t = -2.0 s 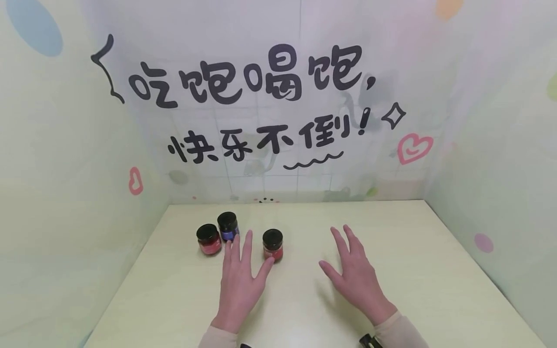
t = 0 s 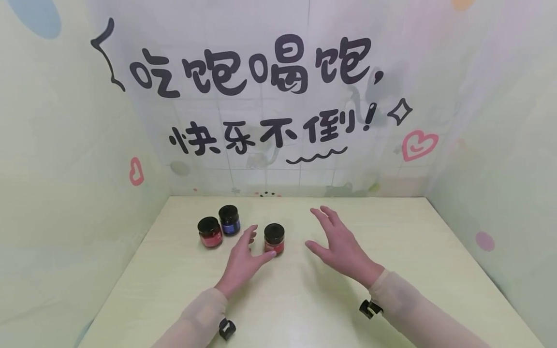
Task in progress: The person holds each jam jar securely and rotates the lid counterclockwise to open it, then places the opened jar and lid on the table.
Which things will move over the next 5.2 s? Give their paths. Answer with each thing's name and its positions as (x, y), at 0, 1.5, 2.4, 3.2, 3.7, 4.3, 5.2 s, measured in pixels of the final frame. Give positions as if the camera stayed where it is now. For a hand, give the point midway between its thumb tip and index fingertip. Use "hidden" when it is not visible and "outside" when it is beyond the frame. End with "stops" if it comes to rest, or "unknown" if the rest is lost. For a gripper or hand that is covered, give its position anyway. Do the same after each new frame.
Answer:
black jar lid with white lining: (274, 231) (274, 231) (274, 231) (277, 230) (277, 226) (283, 224) (289, 223)
left hand: (258, 237) (268, 241) (269, 245) (269, 244) (267, 240) (272, 239) (278, 239)
right hand: (302, 225) (286, 225) (282, 225) (282, 223) (284, 219) (289, 210) (289, 210)

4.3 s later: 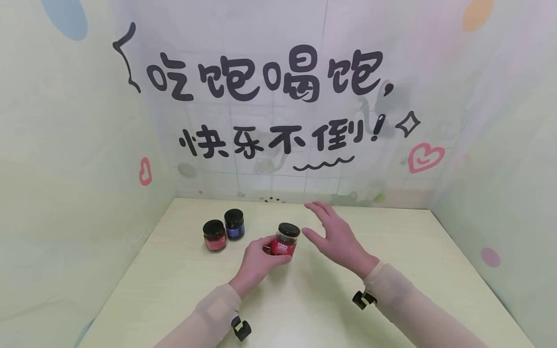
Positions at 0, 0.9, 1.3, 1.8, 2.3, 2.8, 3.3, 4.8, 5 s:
glass jam jar with red label: (285, 244) (290, 244) (293, 246) (294, 248) (296, 251) (296, 253) (296, 254) (291, 252) (291, 252)
black jar lid with white lining: (289, 230) (296, 229) (301, 232) (305, 235) (308, 238) (309, 239) (309, 240) (303, 238) (303, 238)
left hand: (278, 245) (284, 245) (284, 246) (287, 248) (290, 252) (290, 253) (290, 254) (284, 254) (285, 254)
right hand: (297, 217) (297, 216) (294, 219) (291, 227) (291, 234) (292, 236) (291, 237) (286, 237) (286, 237)

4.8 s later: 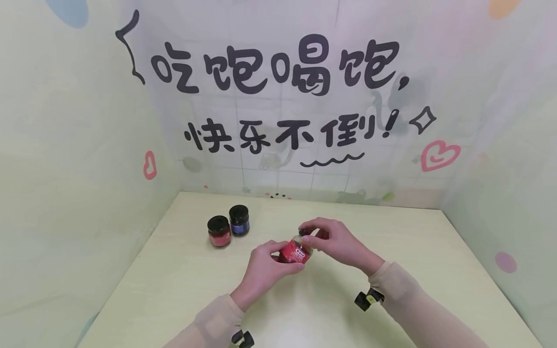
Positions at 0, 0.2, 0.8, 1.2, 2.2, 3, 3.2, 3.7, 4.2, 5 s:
glass jam jar with red label: (297, 251) (297, 251) (297, 253) (297, 254) (298, 256) (300, 259) stops
black jar lid with white lining: (309, 238) (309, 238) (311, 240) (310, 240) (313, 244) (313, 246) stops
left hand: (290, 253) (291, 253) (291, 256) (291, 255) (292, 258) (293, 260) (292, 260) (294, 262) stops
right hand: (292, 236) (292, 236) (294, 238) (294, 236) (296, 240) (298, 243) stops

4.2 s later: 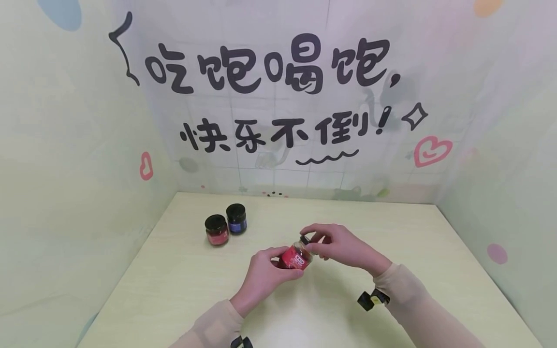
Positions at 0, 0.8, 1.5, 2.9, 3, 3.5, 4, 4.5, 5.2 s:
glass jam jar with red label: (297, 257) (298, 258) (298, 260) (294, 256) (293, 255) (287, 251) (281, 246) (278, 241) (276, 236)
black jar lid with white lining: (310, 244) (311, 245) (312, 247) (313, 244) (314, 244) (318, 245) (331, 250) (344, 253) (361, 259)
left hand: (290, 259) (292, 260) (293, 262) (287, 260) (286, 260) (281, 254) (275, 249) (273, 245) (271, 240)
right hand: (295, 241) (296, 241) (295, 243) (299, 240) (300, 240) (303, 241) (316, 246) (332, 249) (350, 255)

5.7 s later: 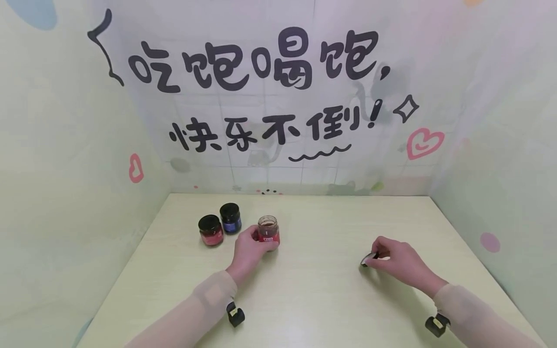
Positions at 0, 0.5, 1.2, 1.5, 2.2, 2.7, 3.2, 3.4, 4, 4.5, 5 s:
glass jam jar with red label: (268, 232) (267, 230) (268, 227) (269, 224) (271, 218) stops
black jar lid with white lining: (369, 259) (384, 262) (409, 273) (421, 272) (437, 279) stops
left hand: (264, 235) (263, 232) (266, 230) (265, 227) (268, 221) (268, 219) (269, 222) (268, 221) (266, 219) (259, 224) (248, 232)
right hand: (361, 257) (379, 264) (405, 283) (415, 283) (431, 290) (431, 290) (427, 279) (427, 281) (425, 270) (415, 260) (397, 252)

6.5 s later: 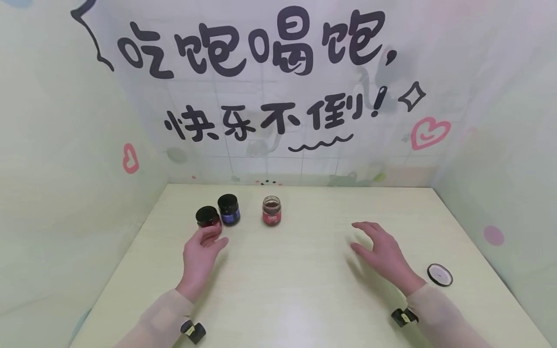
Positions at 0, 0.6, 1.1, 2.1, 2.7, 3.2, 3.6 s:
left hand: (216, 233) (206, 231) (200, 227) (201, 226) (204, 227) (206, 225) (208, 224)

